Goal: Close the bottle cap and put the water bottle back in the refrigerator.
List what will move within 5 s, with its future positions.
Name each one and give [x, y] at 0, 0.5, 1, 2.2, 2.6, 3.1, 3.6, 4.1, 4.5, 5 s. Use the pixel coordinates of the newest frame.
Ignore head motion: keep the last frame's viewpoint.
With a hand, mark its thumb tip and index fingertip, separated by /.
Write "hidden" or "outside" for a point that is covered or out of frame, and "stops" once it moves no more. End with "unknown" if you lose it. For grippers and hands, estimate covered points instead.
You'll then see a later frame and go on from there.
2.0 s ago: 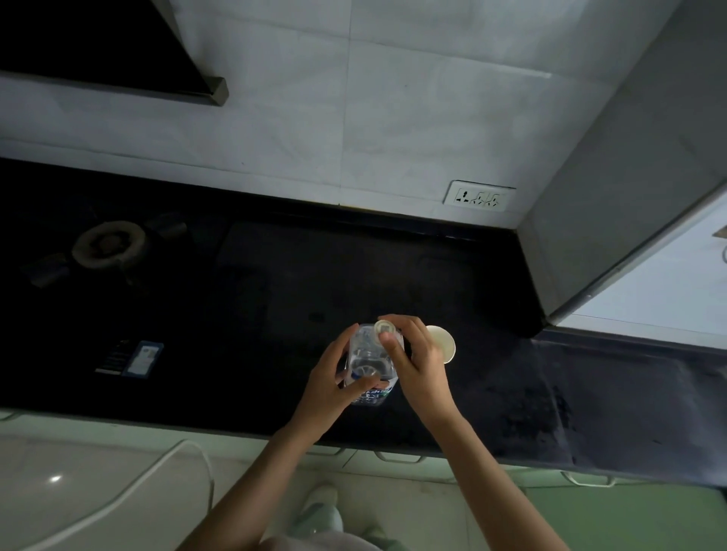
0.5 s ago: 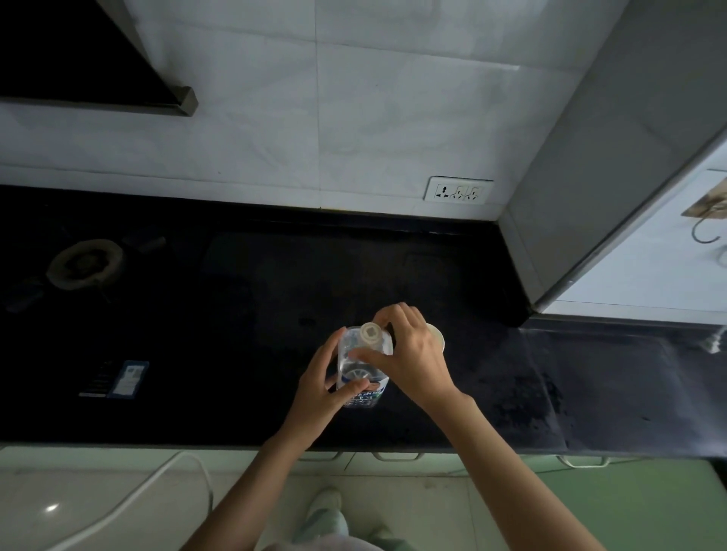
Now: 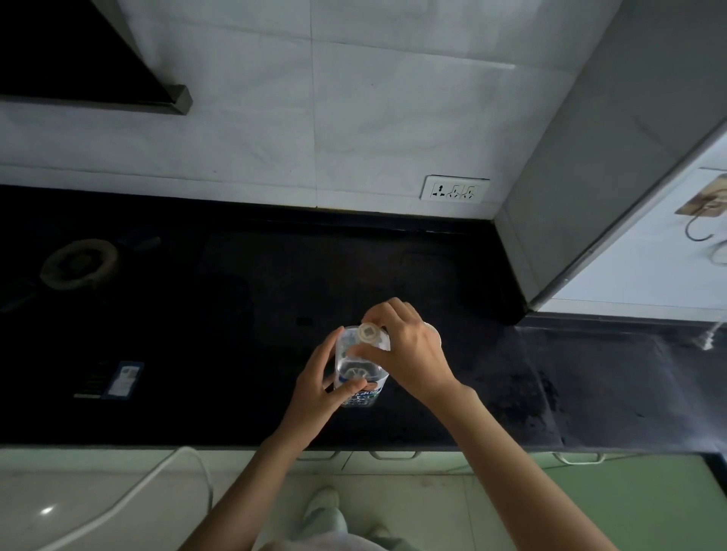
clear plastic water bottle: [360, 369] [364, 369] [365, 371] [365, 370] [365, 370] [362, 371] [367, 367] [351, 348] [324, 296] outside
white bottle cap: [368, 332] [373, 334] [372, 335] [374, 337] [372, 337] [371, 337] [372, 340] [357, 306] [315, 208] [13, 537]
left hand: [369, 378]/[346, 328] [371, 377]/[349, 328] [372, 378]/[349, 328] [372, 376]/[351, 329] [370, 376]/[350, 328] [374, 377]/[351, 328] [364, 387]/[343, 330] [348, 358]/[324, 307] [319, 293]/[280, 248] outside
right hand: [349, 346]/[365, 321] [355, 344]/[355, 324] [365, 349]/[356, 320] [372, 345]/[355, 321] [359, 344]/[358, 324] [368, 342]/[361, 327] [373, 388]/[391, 335] [359, 361]/[381, 312] [341, 301]/[352, 244] outside/[155, 471]

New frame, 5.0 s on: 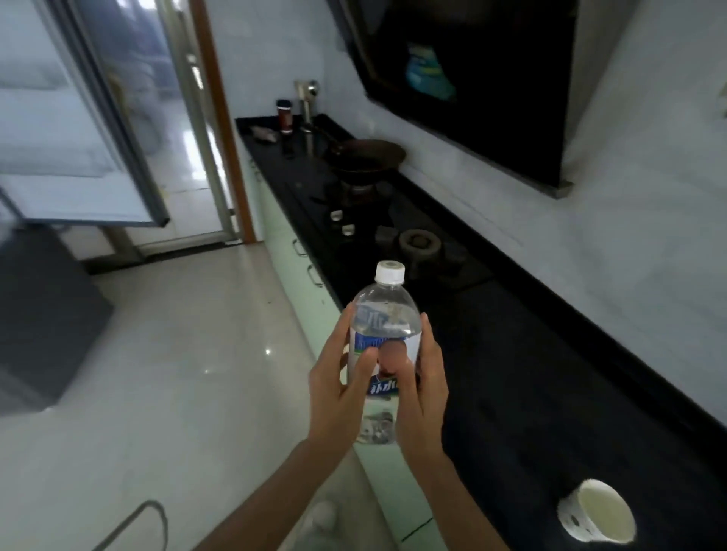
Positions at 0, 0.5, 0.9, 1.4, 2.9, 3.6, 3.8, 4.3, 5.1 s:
clear plastic water bottle: [384, 357] [100, 347] outside outside outside outside stops
white bottle cap: [390, 272] [46, 270] outside outside outside outside outside outside outside
left hand: [371, 344]/[355, 302] [84, 339]/[58, 311] outside outside outside outside outside outside outside
right hand: [397, 349]/[417, 311] [118, 335]/[137, 300] outside outside outside outside outside outside outside

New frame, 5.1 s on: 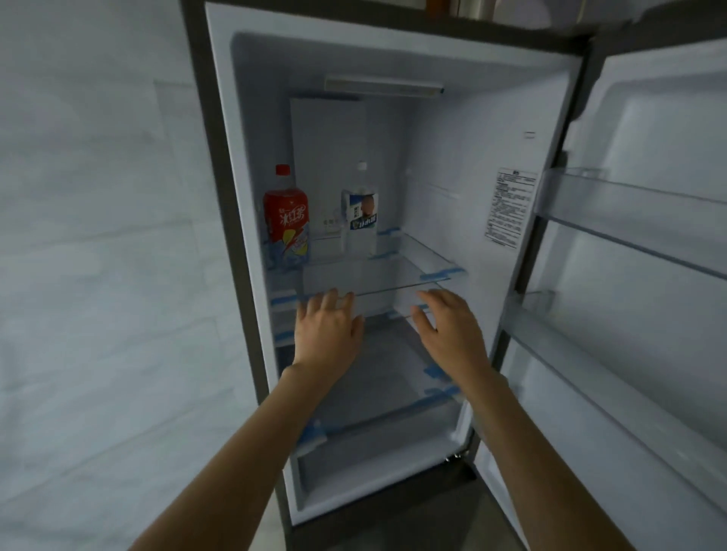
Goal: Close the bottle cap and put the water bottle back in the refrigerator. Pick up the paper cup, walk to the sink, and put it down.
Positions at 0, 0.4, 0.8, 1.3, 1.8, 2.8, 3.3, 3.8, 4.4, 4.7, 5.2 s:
gray upper refrigerator door: [636, 295] [636, 295] [636, 295] [636, 295] [647, 323] [593, 393] [483, 334] [425, 296] [396, 257] [383, 318] [383, 318]
left hand: [358, 315]/[347, 292] [414, 423]/[407, 387] outside/[594, 523] outside outside outside [319, 519]/[329, 440] [258, 506]/[269, 446] [240, 438]/[249, 386] [227, 444]/[236, 398] outside
right hand: [414, 307]/[419, 299] [519, 419]/[526, 391] outside unknown

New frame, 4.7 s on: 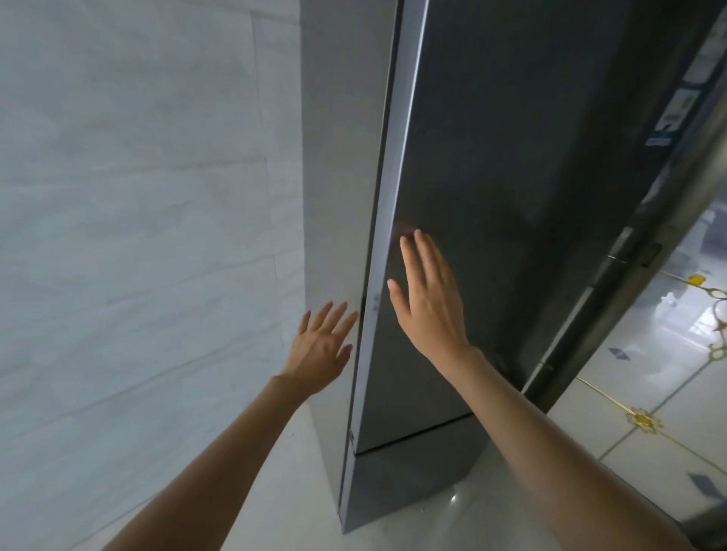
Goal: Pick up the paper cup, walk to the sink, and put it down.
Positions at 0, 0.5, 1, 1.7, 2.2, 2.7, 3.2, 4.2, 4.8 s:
left hand: [352, 341]/[355, 307] [303, 438]/[291, 410] outside unknown
right hand: [391, 279]/[409, 241] [409, 383]/[405, 368] outside unknown

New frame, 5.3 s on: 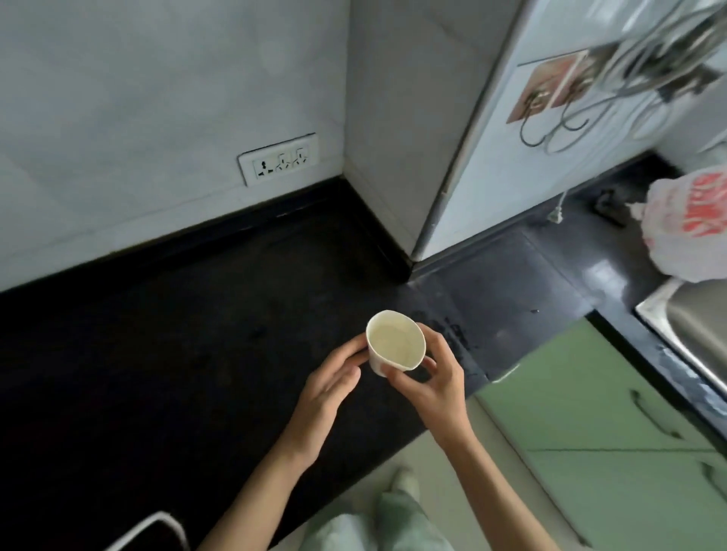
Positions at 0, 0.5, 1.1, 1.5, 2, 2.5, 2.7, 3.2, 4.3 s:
white paper cup: [394, 343] [590, 368] [674, 344] [641, 269] [618, 246] [599, 248] [597, 252] [590, 252] [590, 252]
left hand: [361, 367]/[371, 337] [572, 393]/[592, 365] [689, 361]/[701, 340] [640, 257]/[663, 255] [626, 230]/[645, 230] [613, 234]/[627, 231] [612, 238]/[624, 235] [628, 230]/[626, 224] outside
right hand: [385, 365]/[404, 327] [590, 396]/[618, 361] [686, 366]/[721, 335] [657, 279]/[692, 253] [642, 251]/[656, 230] [628, 251]/[637, 233] [625, 257]/[635, 236] [664, 241]/[664, 225] [552, 545]/[520, 504]

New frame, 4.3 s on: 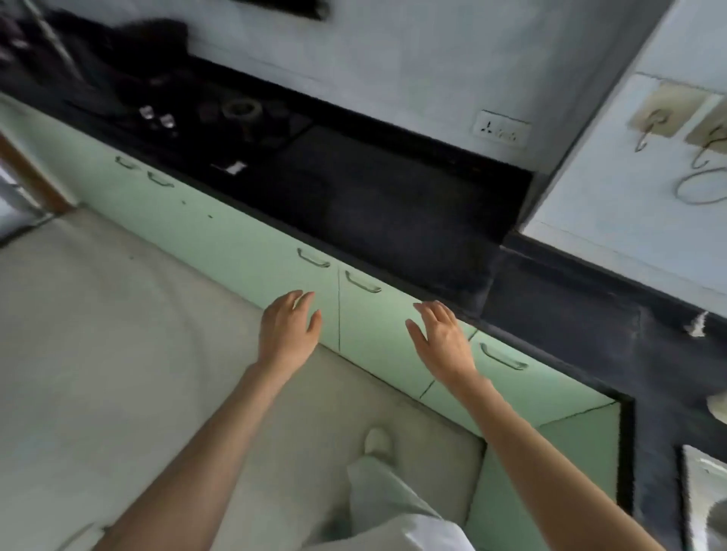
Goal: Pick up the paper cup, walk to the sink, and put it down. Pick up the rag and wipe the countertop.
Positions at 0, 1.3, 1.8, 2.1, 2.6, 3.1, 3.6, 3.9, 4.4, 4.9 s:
left hand: [314, 314]/[306, 308] outside outside outside outside outside outside outside outside outside
right hand: [410, 321]/[419, 306] [37, 168]/[45, 162] outside outside outside outside outside outside outside/[1, 51] outside/[0, 46]

